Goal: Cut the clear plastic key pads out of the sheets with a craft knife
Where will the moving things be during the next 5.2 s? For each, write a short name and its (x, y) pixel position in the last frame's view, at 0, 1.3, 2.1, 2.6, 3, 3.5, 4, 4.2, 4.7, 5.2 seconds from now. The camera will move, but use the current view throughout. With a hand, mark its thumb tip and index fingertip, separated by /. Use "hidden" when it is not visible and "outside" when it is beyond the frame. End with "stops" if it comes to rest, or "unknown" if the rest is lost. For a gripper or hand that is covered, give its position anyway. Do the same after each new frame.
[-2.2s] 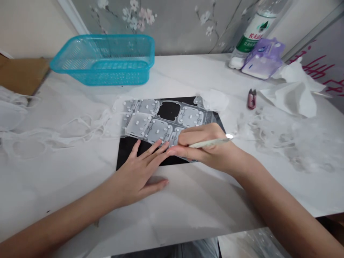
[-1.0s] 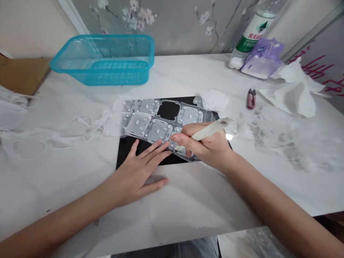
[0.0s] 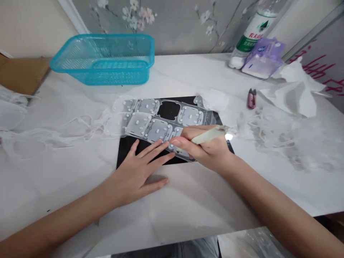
pale green craft knife: (205, 136) (205, 135) (200, 130) (229, 113) (217, 125) (208, 140) (204, 140) (206, 135) (207, 141) (205, 142)
right hand: (169, 140)/(189, 154) (170, 141)/(184, 155) (171, 140)/(189, 153) (194, 111)/(201, 142) (188, 119)/(191, 146) (172, 140)/(187, 156) (169, 143)/(174, 153) (174, 139)/(182, 154) (169, 141)/(188, 158) (168, 144)/(173, 156)

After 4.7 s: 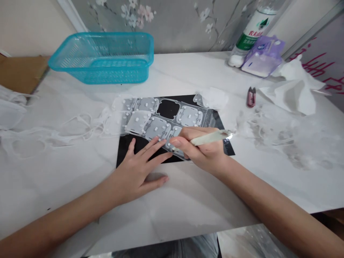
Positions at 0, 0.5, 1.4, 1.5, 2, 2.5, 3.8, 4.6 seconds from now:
pale green craft knife: (206, 138) (204, 139) (218, 114) (217, 115) (220, 109) (218, 101) (218, 102) (191, 128)
clear plastic key pad sheet: (161, 124) (161, 124) (161, 124) (161, 124) (161, 124) (165, 125) (173, 143) (172, 143)
left hand: (164, 177)/(172, 154) (164, 178)/(172, 154) (159, 174)/(171, 161) (159, 174)/(171, 161) (159, 173)/(171, 161) (140, 141)/(137, 130) (147, 153)/(148, 138) (147, 156)/(147, 142)
right hand: (168, 139)/(188, 156) (167, 142)/(173, 154) (191, 109)/(196, 129) (190, 109)/(196, 129) (189, 111)/(204, 128) (193, 108)/(214, 121) (218, 84)/(204, 119) (174, 127)/(176, 138)

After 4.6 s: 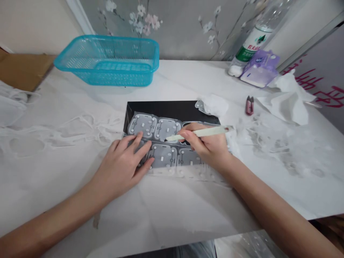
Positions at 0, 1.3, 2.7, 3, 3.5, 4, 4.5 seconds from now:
pale green craft knife: (198, 133) (210, 125) (178, 119) stops
clear plastic key pad sheet: (177, 147) (177, 147) (174, 148) (175, 151) (180, 154) stops
clear plastic key pad: (142, 125) (142, 129) (146, 153) (139, 160) (137, 160) hidden hidden
left hand: (150, 159)/(150, 145) (145, 146)/(132, 123) (152, 159)/(139, 151) (153, 161)/(139, 152) (151, 156)/(142, 153) (152, 154)/(154, 148) (142, 148)/(140, 160)
right hand: (181, 131)/(181, 142) (195, 117)/(190, 119) (158, 156)/(156, 158) (163, 149)/(159, 150) (229, 93)/(227, 102) (184, 122)/(177, 124) (162, 153)/(158, 149)

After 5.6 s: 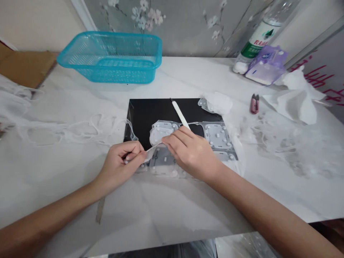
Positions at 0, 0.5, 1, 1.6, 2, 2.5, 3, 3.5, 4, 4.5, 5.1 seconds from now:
pale green craft knife: (181, 115) (181, 115) (180, 115) (197, 88) (200, 102) (209, 130) hidden hidden hidden (216, 118) hidden
clear plastic key pad: hidden (162, 139) (153, 134) (156, 136) (144, 134) (152, 153) (146, 150) (152, 146) (146, 136) (141, 134) (151, 151)
left hand: (144, 152)/(123, 161) (145, 152)/(152, 140) (138, 138)/(135, 134) (150, 146)/(143, 140) (143, 137)/(138, 129) (151, 150)/(146, 126) (150, 148)/(145, 139) (148, 146)/(150, 147) (138, 138)/(145, 138) (142, 137)/(138, 126) (147, 141)/(147, 129)
right hand: (170, 141)/(165, 143) (186, 121)/(188, 107) (185, 123)/(188, 122) (198, 112)/(204, 105) (209, 102)/(204, 106) (193, 132)/(188, 132) (182, 140)/(168, 128) (200, 122)/(184, 132) (209, 110)/(192, 125) (213, 109)/(193, 122) (186, 136)/(176, 136)

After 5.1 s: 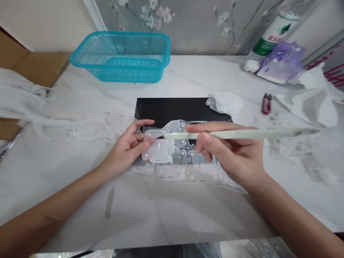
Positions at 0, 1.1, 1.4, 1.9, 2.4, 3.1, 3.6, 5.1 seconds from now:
pale green craft knife: (236, 134) (253, 116) (194, 151) (197, 147) (197, 148) (283, 106) (254, 148) (235, 156)
clear plastic key pad sheet: (185, 152) (185, 150) (188, 156) (188, 158) (188, 160) (194, 158) (190, 160) (188, 160)
clear plastic key pad: (159, 150) (154, 141) (155, 181) (161, 165) (161, 165) (165, 165) (164, 168) (157, 172)
left hand: (155, 139)/(155, 127) (150, 138)/(146, 125) (163, 163)/(164, 151) (161, 160)/(162, 163) (160, 163)/(166, 170) (161, 164)/(173, 164) (163, 164)/(172, 164) (162, 167)/(170, 149)
right hand: (199, 135)/(190, 135) (230, 106)/(214, 107) (167, 164)/(182, 152) (174, 150)/(190, 149) (170, 151)/(190, 153) (241, 91)/(233, 88) (194, 151)/(190, 167) (182, 157)/(179, 172)

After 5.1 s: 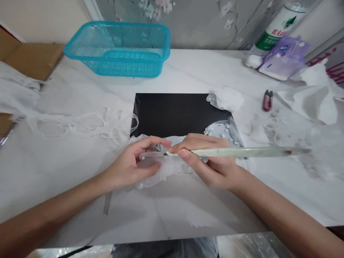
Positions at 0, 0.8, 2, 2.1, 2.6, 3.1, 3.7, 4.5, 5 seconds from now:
pale green craft knife: (236, 152) (182, 216) (221, 161) (224, 161) (242, 119) (200, 145) (196, 148) (211, 136) (238, 111)
clear plastic key pad sheet: (187, 156) (194, 149) (187, 153) (188, 153) (191, 151) (192, 155) (192, 152) (190, 150) (196, 152)
clear plastic key pad: (156, 168) (148, 161) (161, 153) (161, 154) (160, 155) (155, 156) (149, 161) (146, 138) (205, 104)
left hand: (161, 164)/(169, 146) (160, 164)/(169, 150) (160, 156)/(163, 159) (159, 158)/(162, 160) (160, 159)/(164, 144) (155, 157)/(157, 143) (149, 145)/(150, 142) (140, 129)/(131, 125) (166, 172)/(163, 129)
right hand: (182, 153)/(178, 168) (160, 184)/(162, 177) (187, 137)/(178, 137) (188, 137)/(178, 136) (214, 113)/(199, 125) (176, 141)/(174, 138) (171, 153)/(177, 142) (179, 138)/(195, 126) (216, 104)/(229, 101)

